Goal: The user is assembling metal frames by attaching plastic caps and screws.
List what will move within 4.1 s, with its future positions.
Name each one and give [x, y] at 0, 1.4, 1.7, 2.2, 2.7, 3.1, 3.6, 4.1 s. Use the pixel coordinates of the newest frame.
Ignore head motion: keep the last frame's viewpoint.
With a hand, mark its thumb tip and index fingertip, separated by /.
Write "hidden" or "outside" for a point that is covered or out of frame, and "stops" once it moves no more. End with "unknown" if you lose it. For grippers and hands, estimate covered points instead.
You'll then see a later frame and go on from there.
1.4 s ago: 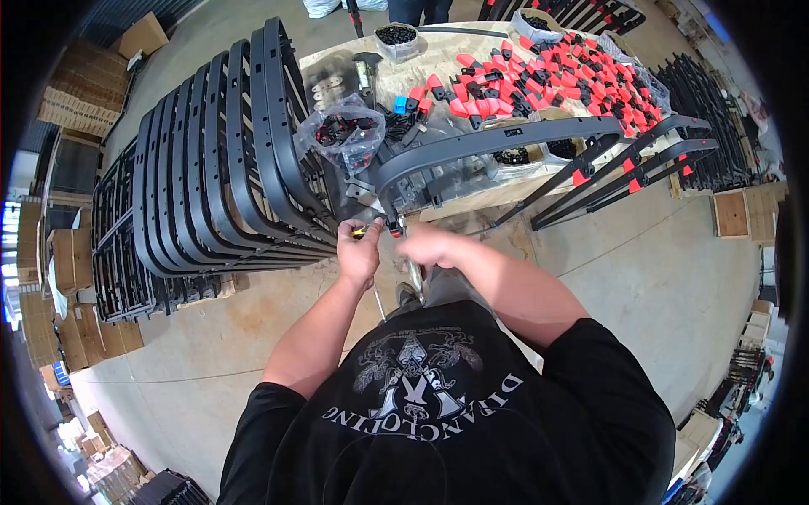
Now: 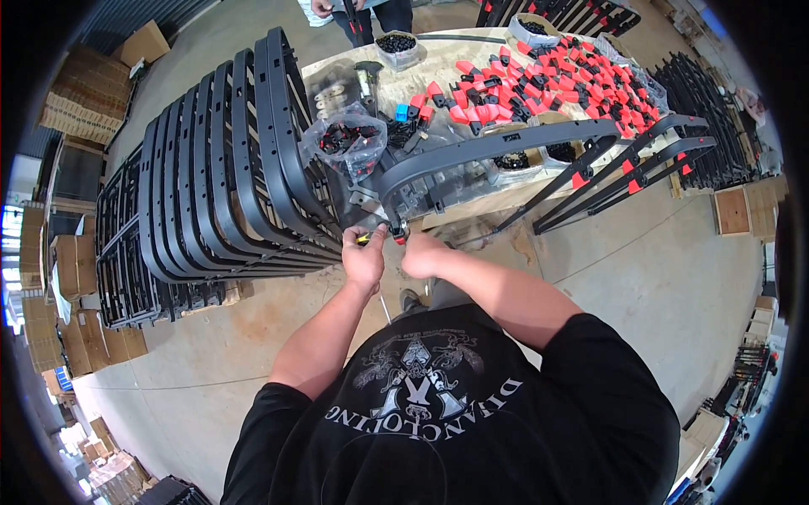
yellow and black T-handle hex key: [365, 240] [364, 245] [367, 242] [368, 240] [354, 251] [521, 224] [596, 201] [605, 184]
silver ratchet wrench: [423, 280] [414, 254] [414, 250] [443, 231] [512, 252] [550, 228] [579, 203] [562, 192]
left hand: [383, 226]/[371, 234] [388, 251]/[370, 248] [397, 254]/[386, 253] [396, 237]/[386, 238] [381, 245]/[374, 247] [524, 240]/[517, 234] [589, 208]/[580, 199] [574, 199]/[559, 183]
right hand: [414, 246]/[418, 246] [408, 270]/[421, 247] [407, 276]/[424, 249] [432, 234]/[430, 233] [499, 258]/[499, 261] [546, 239]/[540, 241] [594, 204]/[580, 197] [605, 180]/[598, 181]

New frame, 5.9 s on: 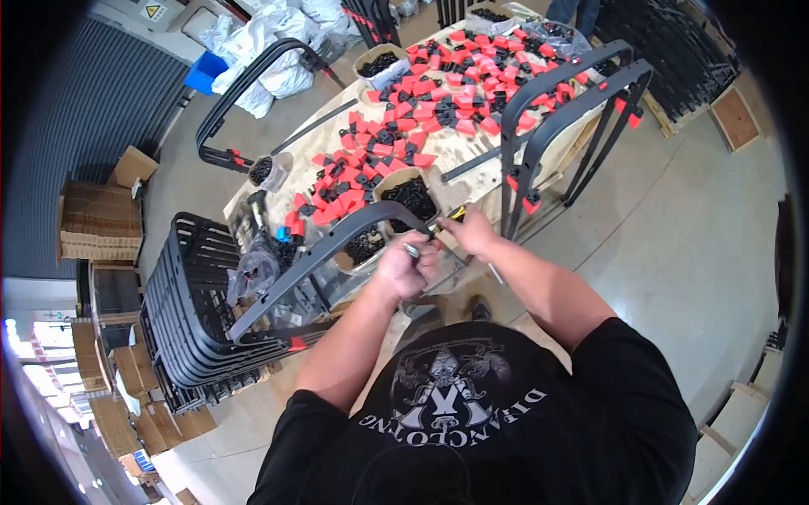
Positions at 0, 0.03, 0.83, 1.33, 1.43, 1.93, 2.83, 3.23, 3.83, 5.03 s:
yellow and black T-handle hex key: [458, 217] [456, 214] [451, 216] [452, 214] [452, 214] [453, 214] [459, 214] [462, 219] [458, 222] [422, 320]
silver ratchet wrench: [412, 252] [426, 266] [435, 274] [420, 272] [431, 270] [442, 274] [445, 268] [445, 267] [444, 274] [335, 270]
left hand: [440, 259]/[445, 265] [441, 262]/[445, 268] [443, 267]/[437, 268] [435, 258]/[437, 264] [442, 260]/[444, 269] [445, 266]/[435, 265] [450, 257]/[449, 266] [450, 261]/[434, 264] [447, 261]/[437, 266] [344, 331]/[346, 328]
right hand: [433, 222]/[456, 214] [432, 221]/[455, 214] [432, 222]/[457, 217] [436, 223]/[460, 218] [432, 222]/[457, 218] [435, 223]/[461, 216] [438, 219]/[455, 216] [459, 256]/[469, 249] [469, 261]/[478, 253] [390, 314]/[395, 316]

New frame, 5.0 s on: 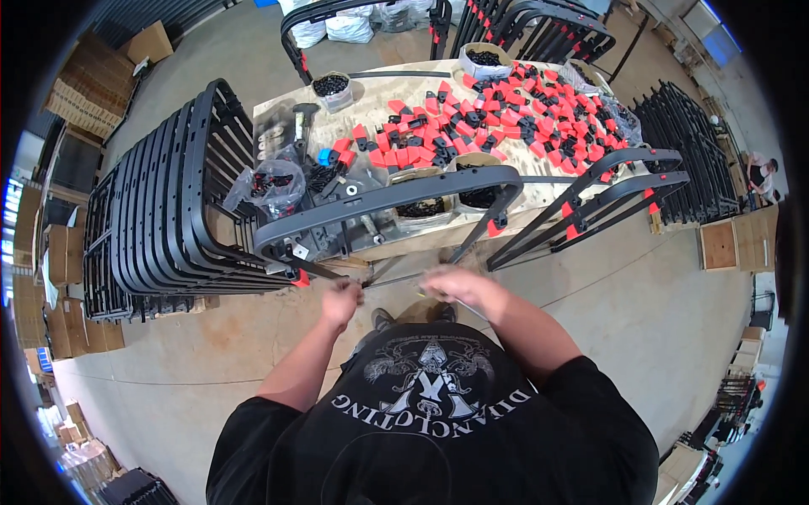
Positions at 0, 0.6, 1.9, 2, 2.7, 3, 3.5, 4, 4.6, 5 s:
black U-shaped metal frame with red caps: [389, 196] [389, 196] [397, 212] [397, 213] [394, 229] [394, 230] [400, 221] [398, 230] [396, 227] [385, 215]
yellow and black T-handle hex key: [453, 297] [358, 195] stops
left hand: [356, 283]/[357, 282] [305, 301]/[301, 296] [305, 279]/[300, 284] [306, 281]/[299, 286] [295, 279]/[303, 288] [309, 280]/[305, 287] [322, 285]/[307, 275] [318, 281]/[313, 280] [317, 281]/[309, 284] [302, 291]/[290, 281]
right hand: [424, 281]/[425, 285] [394, 266]/[398, 264] [502, 224]/[494, 232] [500, 221]/[496, 236] [504, 225]/[507, 241] [495, 240]/[505, 243] [499, 241]/[510, 235] [489, 238]/[501, 231] [519, 224]/[523, 203] [365, 137]/[372, 124]

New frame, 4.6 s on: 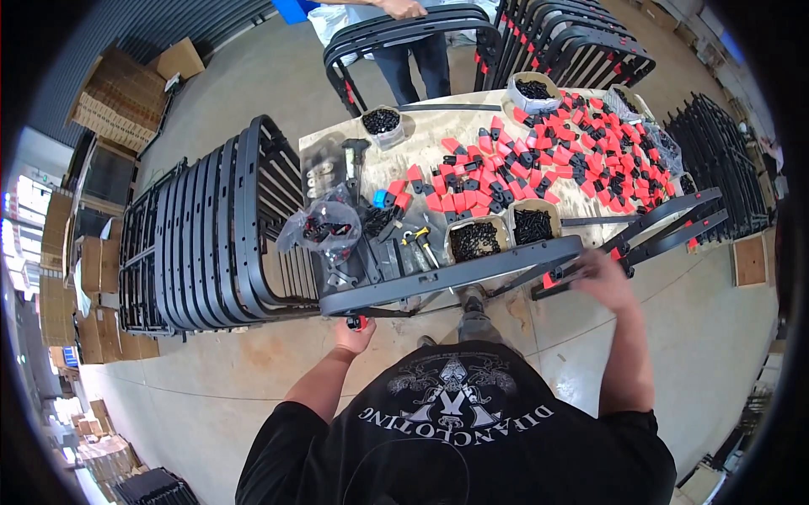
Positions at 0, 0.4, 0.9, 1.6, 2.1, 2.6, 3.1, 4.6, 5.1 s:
small red and black plastic button insert: hidden hidden hidden hidden [400, 273] [424, 273] [415, 272] [424, 274] [426, 273]
left hand: [374, 321]/[365, 322] [360, 331]/[345, 320] [325, 230]/[324, 225] [325, 234]/[321, 230] [407, 279]/[403, 263] [421, 285]/[419, 267] [421, 283]/[414, 265] [418, 285]/[420, 277] [419, 284]/[415, 281]
right hand: [576, 282]/[580, 258] [433, 193]/[438, 176] [433, 214]/[441, 207] [428, 213]/[436, 207] [431, 210]/[439, 198] stops

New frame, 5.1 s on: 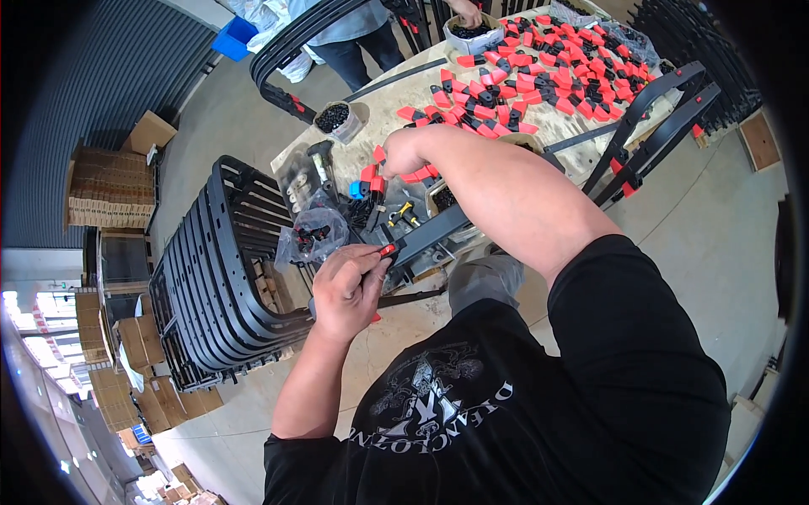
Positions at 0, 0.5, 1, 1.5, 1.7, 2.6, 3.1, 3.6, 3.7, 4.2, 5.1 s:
black U-shaped metal frame with red caps: [420, 239] [420, 239] [420, 239] [420, 239] [420, 239] [416, 239] [430, 271] [507, 310] [526, 306] [642, 277] [711, 142]
small red and black plastic button insert: [387, 250] [384, 253] hidden hidden hidden [395, 246] [401, 287] [479, 318] [504, 314] [638, 287] [713, 152]
left hand: [385, 263]/[376, 261] [382, 267]/[372, 263] [440, 242]/[430, 210] [461, 242]/[428, 231] [461, 235]/[432, 222] [388, 250]/[385, 252] [398, 303]/[386, 284] [460, 348]/[451, 322] [458, 349]/[448, 327] [593, 319]/[581, 309] [699, 188]/[689, 181]
right hand: [390, 181]/[400, 167] [386, 179]/[400, 168] [384, 175]/[397, 166] [382, 182]/[391, 171] [385, 181]/[395, 169] [393, 174]/[410, 168] [403, 205]/[414, 191] [497, 229]/[504, 226] [520, 223]/[521, 217] [697, 241]/[685, 249] [691, 331]/[687, 337]

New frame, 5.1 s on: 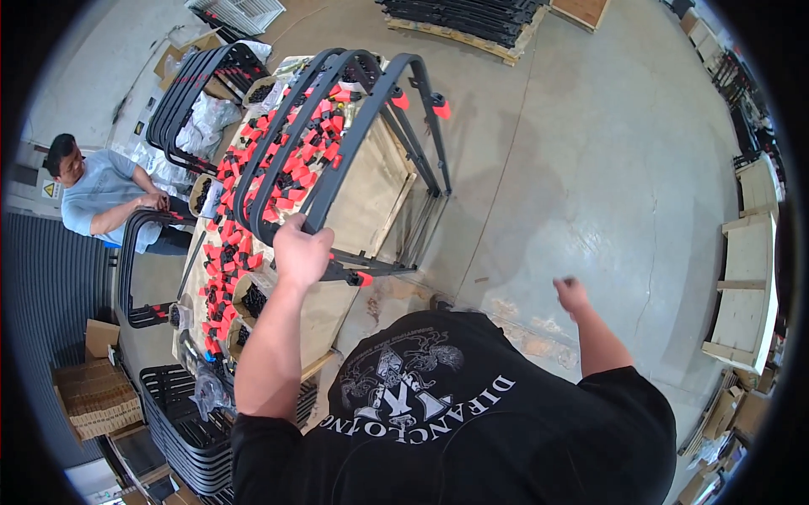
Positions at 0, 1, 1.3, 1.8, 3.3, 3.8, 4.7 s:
black U-shaped metal frame with red caps: [354, 136] [332, 138] [360, 164] [345, 149] [306, 204] stops
small red and black plastic button insert: [336, 162] [334, 153] [355, 171] [342, 151] hidden hidden hidden
left hand: [323, 232]/[314, 234] [292, 238]/[285, 235] [336, 259]/[329, 258] [325, 237]/[317, 237] [369, 439]/[373, 437] [233, 479]/[236, 478] [189, 476]/[196, 473]
right hand: [555, 281]/[561, 285] [511, 250]/[515, 254] [402, 88]/[385, 110] [375, 59]/[350, 80] [408, 267]/[413, 267] [409, 324]/[415, 317] [356, 377]/[362, 367]

